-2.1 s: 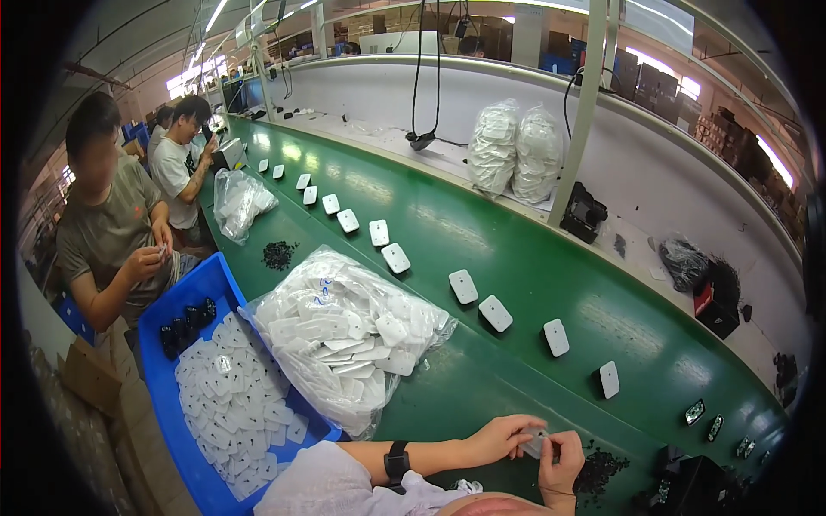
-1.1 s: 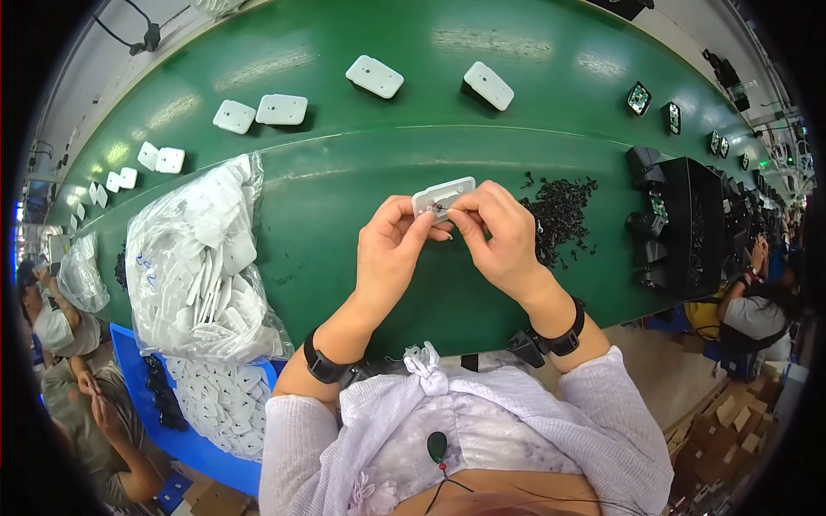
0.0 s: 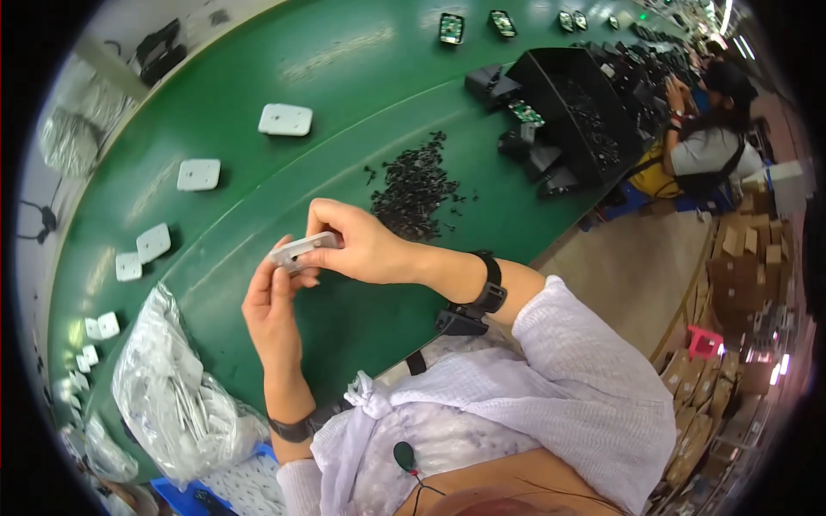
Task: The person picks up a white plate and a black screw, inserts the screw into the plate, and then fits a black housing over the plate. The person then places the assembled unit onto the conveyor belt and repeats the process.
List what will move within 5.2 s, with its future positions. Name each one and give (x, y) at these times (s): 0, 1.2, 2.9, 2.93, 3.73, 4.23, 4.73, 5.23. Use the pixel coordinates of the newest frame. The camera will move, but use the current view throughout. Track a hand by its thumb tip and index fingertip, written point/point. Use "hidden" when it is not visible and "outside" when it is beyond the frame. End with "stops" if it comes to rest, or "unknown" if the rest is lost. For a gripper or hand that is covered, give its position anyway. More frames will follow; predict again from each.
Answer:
white plastic plate: (303, 250) (270, 298) (233, 347) (230, 347) (322, 114) (280, 135) stops
white plastic plate: hidden hidden hidden hidden hidden (227, 299) (300, 237) (330, 246)
black housing: hidden (282, 236) (223, 329) (220, 328) (316, 127) (281, 150) stops
small black screw: (296, 258) (280, 285) hidden hidden hidden hidden hidden hidden
left hand: (286, 265)/(292, 245) (281, 313)/(259, 283) (278, 311)/(274, 288) (273, 312)/(263, 289) (190, 382)/(178, 374) (231, 324)/(208, 299) (290, 244)/(278, 220) (320, 247)/(311, 233)
right hand: (301, 261)/(317, 243) (328, 226)/(303, 207) (274, 282)/(250, 249) (272, 275)/(247, 240) (330, 94)/(327, 82) (378, 160)/(382, 151) (336, 194)/(331, 194) (323, 223)/(328, 210)

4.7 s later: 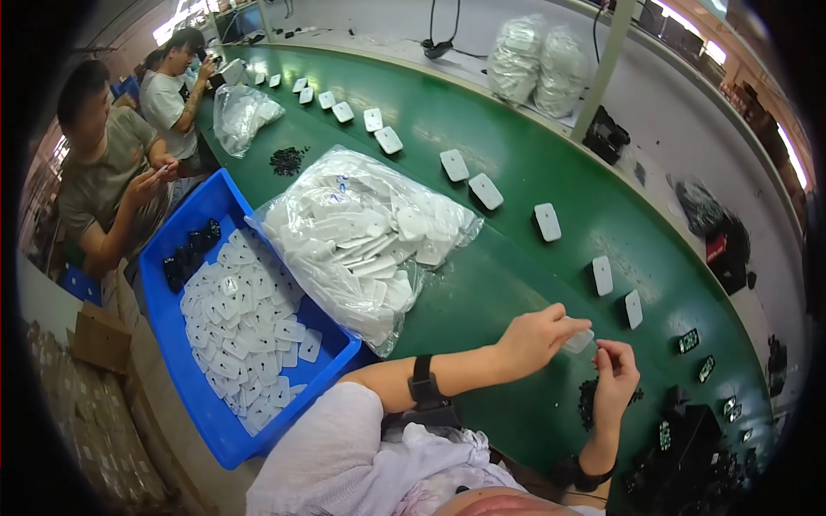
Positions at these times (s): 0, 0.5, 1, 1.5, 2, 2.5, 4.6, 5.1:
white plastic plate: (577, 339) (566, 360) (558, 365) (564, 342) (565, 345) (563, 347) (505, 330) (514, 332)
black housing: (665, 436) (665, 436) (665, 436) (665, 436) (665, 436) (665, 436) (524, 337) (517, 339)
left hand: (567, 333)/(586, 321) (565, 353)/(574, 344) (561, 350)/(568, 342) (551, 341)/(556, 338) (557, 348)/(558, 347) (555, 342)/(556, 343) (489, 332)/(517, 309) (483, 336)/(515, 326)
right hand: (601, 349)/(599, 346) (579, 349)/(587, 348) (573, 359)/(575, 355) (570, 354)/(576, 355) (558, 355)/(563, 359) (561, 355)/(578, 346) (534, 354)/(538, 331) (527, 358)/(527, 334)

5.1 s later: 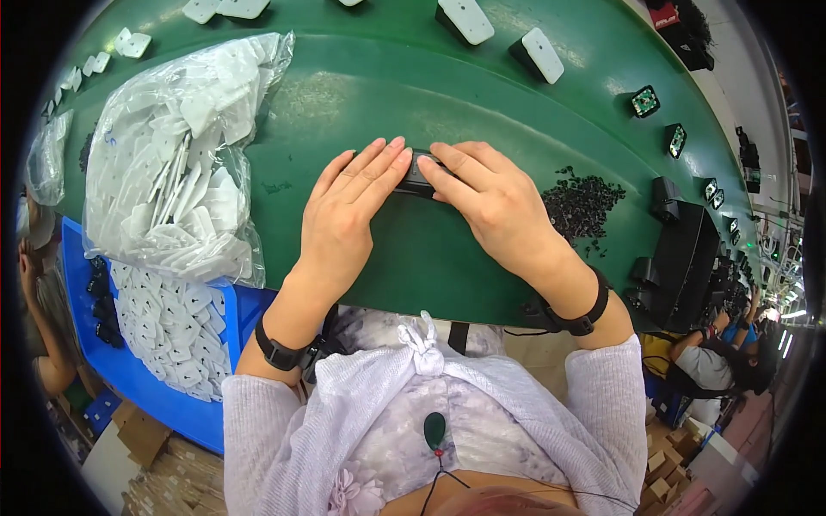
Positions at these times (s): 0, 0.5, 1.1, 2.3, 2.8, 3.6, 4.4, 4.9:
white plastic plate: (409, 168) (425, 166) (445, 164) (592, 68) (576, 58) stops
white plastic plate: hidden hidden hidden hidden (305, 93) (489, 161) (495, 154) (494, 157)
black housing: (418, 173) (418, 170) (429, 137) (574, 69) (558, 62) stops
small black screw: hidden hidden hidden hidden (555, 164) (492, 167) stops
left hand: (369, 188)/(407, 154) (373, 195)/(405, 156) (423, 179)/(427, 167) (181, 120)/(182, 93) (273, 91)/(282, 62) (479, 167)/(492, 156) (481, 170)/(482, 169) (479, 167)/(478, 168)
right hand: (447, 191)/(430, 161) (449, 193)/(428, 162) (450, 168)/(447, 116) (594, 49)/(594, 38) (566, 167)/(572, 160) (502, 168)/(506, 151) (496, 171)/(504, 171) (497, 172)/(514, 141)

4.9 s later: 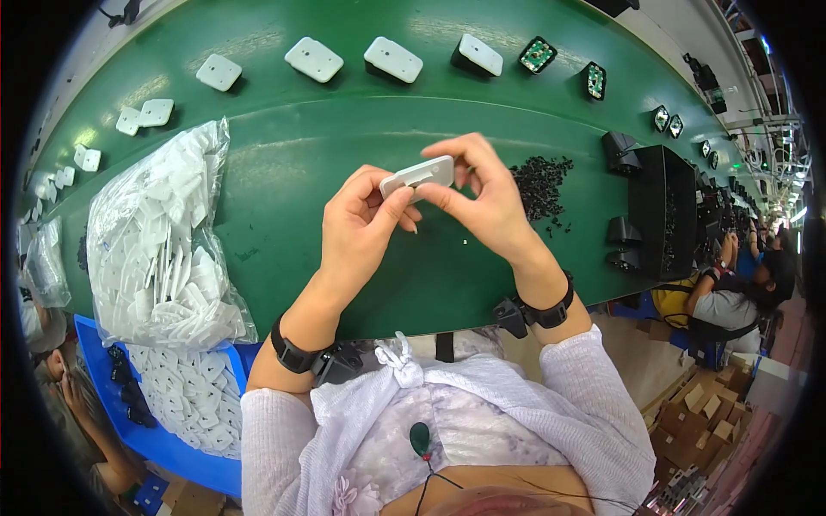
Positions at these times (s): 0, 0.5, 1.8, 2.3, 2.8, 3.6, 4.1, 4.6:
white plastic plate: (417, 177) (375, 184) hidden hidden (374, 221) (502, 57) stops
white plastic plate: hidden hidden hidden hidden hidden hidden (158, 204) (397, 170)
black housing: (537, 54) (537, 54) (364, 214) (373, 203) (359, 185) (489, 66) (489, 59) (489, 59)
small black screw: (414, 186) (358, 179) hidden hidden hidden hidden hidden hidden
left hand: (404, 190)/(405, 191) (338, 163)/(344, 163) (331, 231)/(354, 189) (366, 230)/(355, 181) (380, 213)/(390, 199) (143, 237)/(135, 244) (150, 232)/(139, 222) (382, 173)/(383, 154)
right hand: (424, 189)/(431, 156) (484, 78)/(492, 68) (395, 213)/(371, 186) (397, 197)/(375, 165) (394, 198)/(382, 150) (496, 52)/(496, 38) (501, 110)/(503, 100) (490, 163)/(488, 157)

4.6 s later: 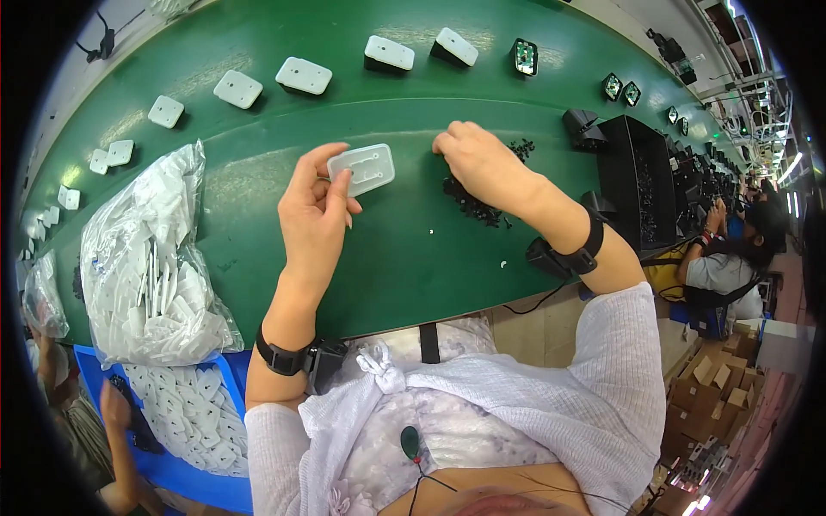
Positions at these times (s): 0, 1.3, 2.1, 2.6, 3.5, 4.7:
white plastic plate: (360, 169) (374, 160) (376, 175) (326, 190) (307, 188) hidden
black housing: (582, 128) (582, 128) (582, 128) (582, 128) (432, 148) (317, 214)
small black screw: hidden (371, 174) (375, 185) (315, 186) (298, 186) hidden
left hand: (347, 173)/(346, 155) (364, 184)/(366, 177) (368, 190)/(363, 189) (300, 170)/(310, 165) (315, 204)/(289, 164) (303, 248)/(307, 205)
right hand: (454, 154)/(451, 149) (384, 175)/(390, 171) (386, 188)/(392, 159) (405, 155)/(417, 134) (414, 168)/(408, 141) (354, 217)/(321, 195)

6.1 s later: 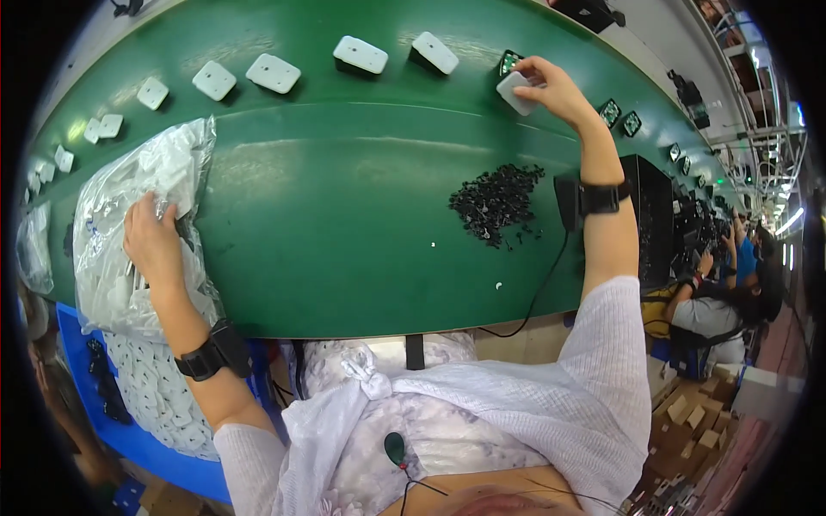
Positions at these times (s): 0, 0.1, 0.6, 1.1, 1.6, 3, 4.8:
white plastic plate: (518, 92) (515, 91) (555, 110) (551, 103) stops
white plastic plate: hidden hidden hidden (241, 163) (371, 172) (391, 202) (420, 167)
left hand: (166, 208)/(150, 191) (165, 201)/(151, 186) (134, 213)/(125, 208) (227, 181)/(233, 176) (355, 178)/(362, 175) (385, 200)/(383, 189) (401, 185)/(390, 182)
right hand: (518, 84)/(516, 67) (513, 86)/(511, 75) (552, 107)/(547, 93) (535, 157)/(538, 148) (539, 160)/(540, 154) (403, 189)/(405, 182) (425, 167)/(432, 160)

